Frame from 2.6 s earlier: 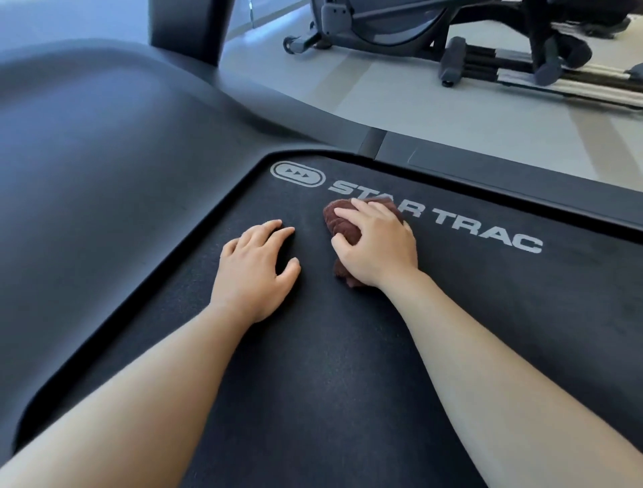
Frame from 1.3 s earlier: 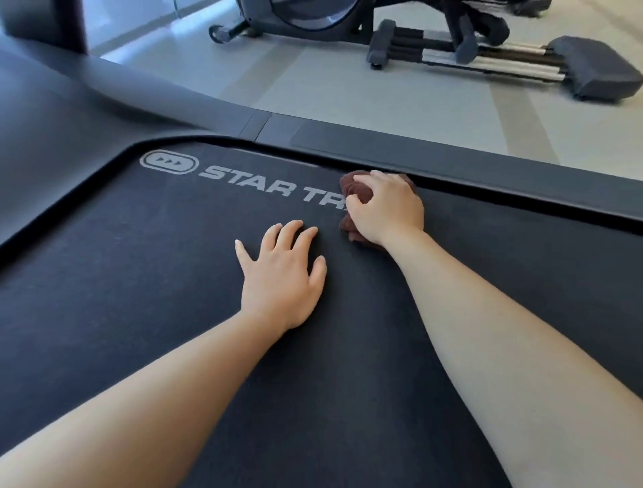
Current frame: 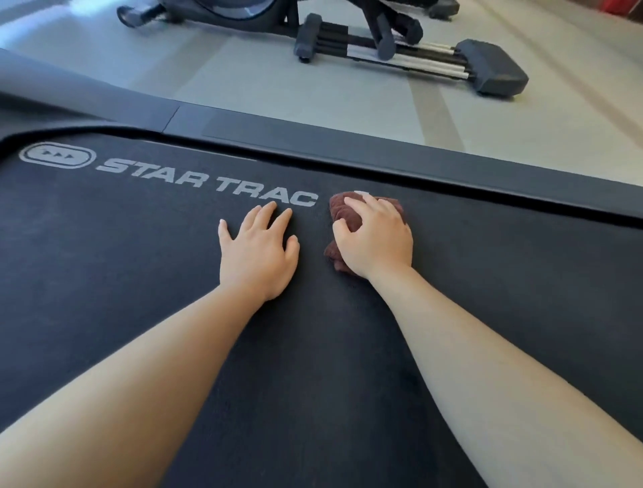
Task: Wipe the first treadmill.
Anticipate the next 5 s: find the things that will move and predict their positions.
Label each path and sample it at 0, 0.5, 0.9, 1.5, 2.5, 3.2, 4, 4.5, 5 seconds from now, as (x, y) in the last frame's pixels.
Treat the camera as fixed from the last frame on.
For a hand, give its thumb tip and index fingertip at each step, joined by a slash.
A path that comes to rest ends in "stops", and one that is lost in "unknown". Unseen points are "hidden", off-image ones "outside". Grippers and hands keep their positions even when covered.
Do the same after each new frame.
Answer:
folded brown cleaning cloth: (356, 221) (366, 234) (423, 431) (412, 363) (457, 294) (419, 224) (476, 219) (481, 235) (589, 432)
left hand: (292, 231)/(287, 205) (289, 231)/(284, 206) (306, 277)/(300, 246) (320, 357)/(317, 314) (397, 279)/(383, 249) (394, 272)/(384, 241) (431, 276)/(417, 245) (429, 275)/(413, 243) (435, 294)/(420, 262)
right hand: (340, 216)/(344, 198) (350, 234)/(353, 210) (398, 452)/(391, 380) (394, 375)/(396, 326) (442, 288)/(446, 259) (406, 222)/(407, 206) (465, 212)/(463, 199) (469, 232)/(468, 212) (583, 444)/(547, 382)

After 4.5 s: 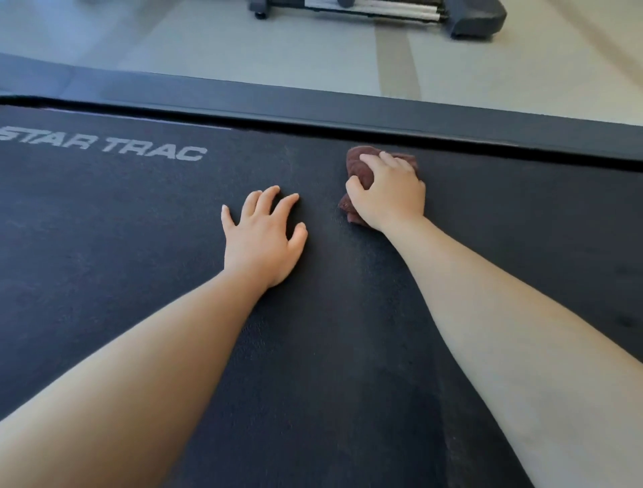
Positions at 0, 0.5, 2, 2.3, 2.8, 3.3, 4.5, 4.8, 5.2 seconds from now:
folded brown cleaning cloth: (370, 179) (403, 354) outside outside (520, 409) (472, 247) (432, 155) (434, 185) (542, 313)
left hand: (301, 220)/(293, 191) (303, 238)/(297, 208) outside/(221, 411) outside/(241, 401) (421, 408)/(424, 351) (414, 266)/(403, 224) (399, 201)/(392, 173) (393, 202)/(389, 175) (443, 240)/(431, 213)
right hand: (352, 176)/(361, 156) (387, 363)/(381, 312) outside outside (505, 420)/(485, 358) (455, 247)/(457, 219) (419, 145)/(419, 134) (419, 186)/(421, 166) (528, 313)/(516, 275)

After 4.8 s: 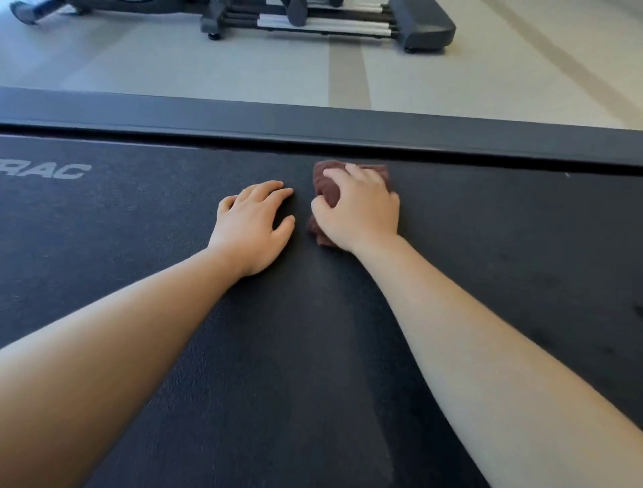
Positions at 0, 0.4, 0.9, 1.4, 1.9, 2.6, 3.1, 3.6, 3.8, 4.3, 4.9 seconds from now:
folded brown cleaning cloth: (338, 193) (435, 334) (443, 233) (490, 339) (491, 345) (522, 441) outside outside outside (553, 325) (626, 438)
left hand: (292, 214)/(291, 184) (339, 254)/(331, 224) (384, 285)/(375, 246) (379, 285)/(369, 246) (382, 299)/(369, 259) (403, 397)/(394, 338) (406, 442)/(396, 376) outside/(390, 434) (448, 484)/(432, 407) (472, 413)/(460, 348) (487, 389)/(467, 331)
right hand: (317, 194)/(325, 173) (414, 336)/(409, 291) (423, 232)/(426, 203) (466, 338)/(458, 293) (465, 349)/(454, 307) (504, 466)/(472, 398) outside/(513, 482) outside outside (535, 328)/(526, 287) (609, 440)/(581, 379)

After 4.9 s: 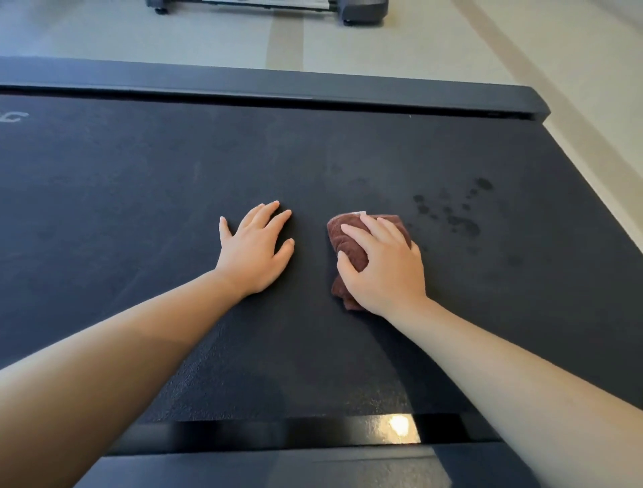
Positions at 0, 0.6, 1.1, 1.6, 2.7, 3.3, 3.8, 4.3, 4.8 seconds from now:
folded brown cleaning cloth: (359, 253) (345, 147) (336, 121) (384, 203) (384, 121) (417, 201) (409, 247) (437, 176) (439, 185)
left hand: (290, 236)/(287, 208) (310, 166)/(306, 142) (312, 152)/(305, 131) (334, 198)/(325, 171) (356, 179)/(357, 156) (352, 187)/(355, 166) (348, 219)/(345, 193) (382, 221)/(360, 196) (383, 217)/(362, 194)
right hand: (342, 250)/(342, 225) (331, 141)/(336, 127) (325, 117)/(328, 106) (369, 200)/(373, 179) (374, 115)/(374, 107) (404, 198)/(407, 180) (396, 249)/(394, 222) (430, 174)/(426, 158) (430, 186)/(428, 166)

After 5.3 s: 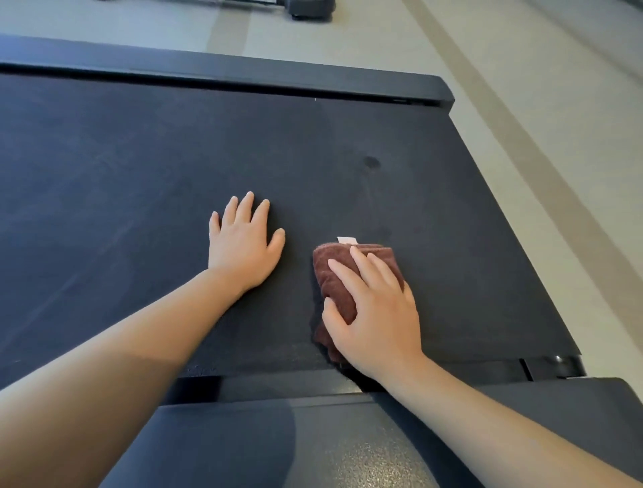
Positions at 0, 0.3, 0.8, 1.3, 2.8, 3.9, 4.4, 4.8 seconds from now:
folded brown cleaning cloth: (349, 296) (338, 230) (343, 218) (402, 273) (340, 118) (398, 108) (430, 133) (432, 113)
left hand: (279, 226)/(263, 197) (285, 237)/(270, 206) (291, 249)/(296, 226) (332, 238)/(332, 208) (323, 153)/(310, 132) (360, 133)/(348, 115) (377, 134)/(361, 115) (377, 134)/(359, 115)
right hand: (329, 297)/(329, 262) (322, 228)/(323, 206) (327, 218)/(330, 197) (387, 271)/(380, 242) (328, 113)/(329, 103) (388, 102)/(390, 93) (420, 125)/(421, 115) (424, 109)/(424, 100)

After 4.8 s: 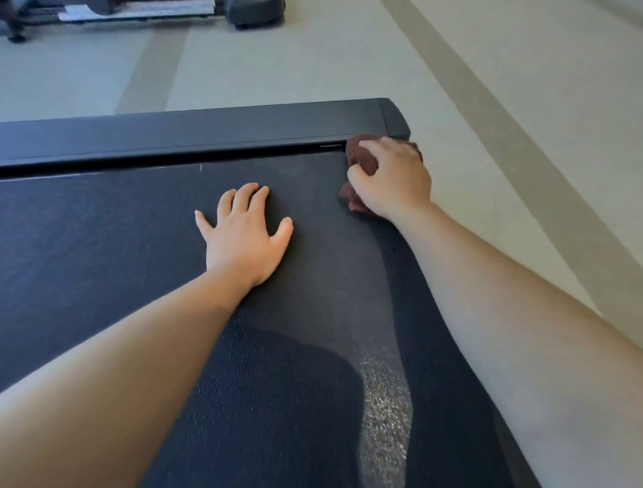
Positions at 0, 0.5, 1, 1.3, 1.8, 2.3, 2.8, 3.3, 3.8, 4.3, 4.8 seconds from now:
folded brown cleaning cloth: (371, 167) (388, 321) (355, 361) outside (473, 452) outside (385, 318) (269, 311) (289, 480) outside hidden
left hand: (284, 216)/(262, 185) (288, 294)/(273, 252) (281, 301)/(275, 259) (294, 481)/(282, 394) outside/(293, 439) outside/(295, 443) outside/(303, 444) (186, 485)/(174, 404) outside/(175, 420) outside/(177, 477) unknown
right hand: (356, 166)/(359, 146) (365, 320)/(370, 277) (327, 372)/(328, 322) outside (449, 452)/(445, 389) outside (348, 326)/(367, 277) (237, 332)/(246, 281) outside/(265, 421) outside unknown

